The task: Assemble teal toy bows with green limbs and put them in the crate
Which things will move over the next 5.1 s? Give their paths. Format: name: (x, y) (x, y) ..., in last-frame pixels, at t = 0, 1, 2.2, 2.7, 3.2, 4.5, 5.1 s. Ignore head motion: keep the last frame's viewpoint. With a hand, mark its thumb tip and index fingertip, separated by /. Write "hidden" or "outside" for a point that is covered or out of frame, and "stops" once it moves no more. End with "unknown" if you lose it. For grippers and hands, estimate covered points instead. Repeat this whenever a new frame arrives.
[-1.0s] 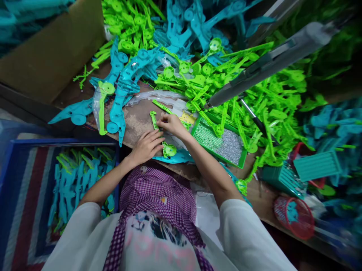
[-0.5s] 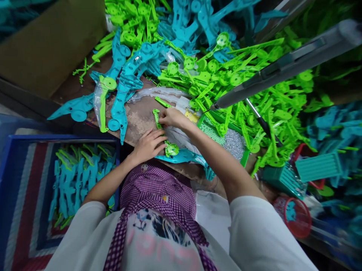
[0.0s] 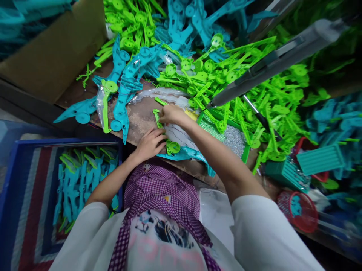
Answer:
left hand: (165, 143)/(168, 138) (154, 122)/(160, 120) stops
right hand: (160, 121)/(162, 123) (159, 128)/(156, 129) (166, 136)/(164, 137) (164, 137)/(169, 136) (163, 141)/(168, 137) (166, 135)/(168, 138) (165, 134)/(167, 137)

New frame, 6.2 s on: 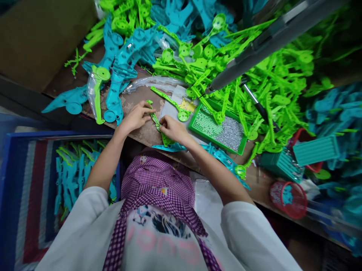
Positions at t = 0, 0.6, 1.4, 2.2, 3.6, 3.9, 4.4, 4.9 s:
green limb half with open ribbed side: (157, 125) (158, 127) (160, 126) (160, 126) (157, 117) stops
left hand: (151, 119)/(157, 113) (153, 120)/(156, 113) (152, 116)/(156, 114) (152, 116)/(155, 113) (166, 134)/(166, 133) (166, 133)/(168, 131) (164, 134)/(175, 138) (164, 134)/(176, 138)
right hand: (161, 127)/(160, 124) (155, 119)/(156, 119) (161, 124)/(162, 121) (168, 138)/(165, 138) (175, 137)/(172, 136) (180, 144)/(176, 143) (184, 144)/(179, 143) (181, 140)/(183, 143)

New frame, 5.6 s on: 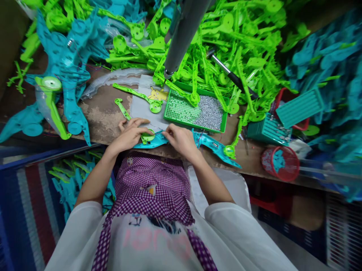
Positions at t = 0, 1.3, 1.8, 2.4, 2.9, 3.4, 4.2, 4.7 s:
left hand: (138, 134)/(152, 134) (138, 135)/(160, 137) (139, 136)/(158, 137) (140, 135)/(158, 138) (142, 130)/(156, 125) (124, 137)/(127, 130) (115, 103)/(113, 96) (105, 103)/(107, 97)
right hand: (163, 133)/(166, 135) (164, 135)/(165, 136) (174, 135)/(175, 137) (178, 134)/(179, 139) (194, 116)/(189, 115) (151, 141)/(150, 136) (153, 141)/(151, 135) (160, 143)/(155, 138)

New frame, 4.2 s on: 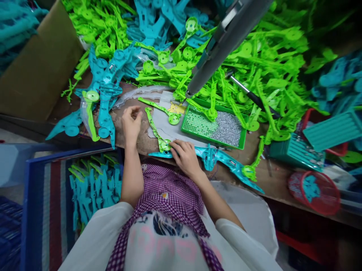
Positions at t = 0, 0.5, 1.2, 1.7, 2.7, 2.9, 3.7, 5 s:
clear curved plastic blade: (151, 96) (151, 96) (151, 96) (151, 96) (151, 96) (151, 96) (154, 149) (152, 132)
left hand: (140, 114)/(139, 108) (135, 114)/(136, 109) (149, 132)/(151, 125) (150, 134)/(158, 128) (143, 113)/(142, 104) (152, 83)/(147, 73) (156, 154)/(157, 150) (154, 126)/(147, 117)
right hand: (171, 150)/(169, 145) (178, 153)/(174, 148) (156, 133)/(154, 129) (157, 133)/(152, 127) (168, 141)/(165, 137) (173, 147)/(169, 143) (169, 165)/(160, 152) (176, 148)/(176, 138)

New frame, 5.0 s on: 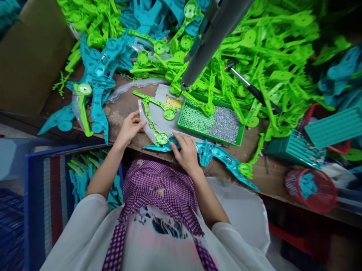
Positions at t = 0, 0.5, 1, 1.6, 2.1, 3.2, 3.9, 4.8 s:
smooth green limb cover with round end: (157, 102) (157, 102) (157, 102) (155, 103) (150, 124) stops
left hand: (148, 121)/(142, 112) (151, 121)/(145, 107) (147, 116)/(151, 110) (139, 112)/(139, 106) (140, 112)/(141, 100) (146, 114)/(148, 104) (143, 112)/(146, 104) (148, 114)/(151, 107)
right hand: (171, 143)/(171, 133) (171, 144)/(171, 133) (170, 143)/(169, 134) (162, 109)/(161, 106) (162, 129)/(160, 125) (155, 142)/(152, 127) (157, 146)/(155, 129) (161, 147)/(154, 140)

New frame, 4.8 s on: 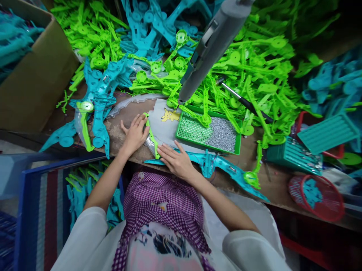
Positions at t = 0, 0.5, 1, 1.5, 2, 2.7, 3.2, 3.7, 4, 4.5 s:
grey electric screwdriver: (212, 49) (212, 49) (201, 49) (221, 90) (218, 93) (217, 95) (193, 66) (148, 79) (138, 81) (217, 89)
left hand: (148, 128)/(150, 120) (156, 138)/(152, 124) (156, 138)/(152, 126) stops
right hand: (162, 160)/(154, 153) (164, 170)/(158, 154) (203, 67)/(192, 49) (208, 93)/(192, 98) (205, 96)/(192, 102) (202, 97)/(190, 102) (177, 77)/(162, 85) (134, 86)/(135, 94) (127, 92)/(134, 101) (202, 91)/(192, 96)

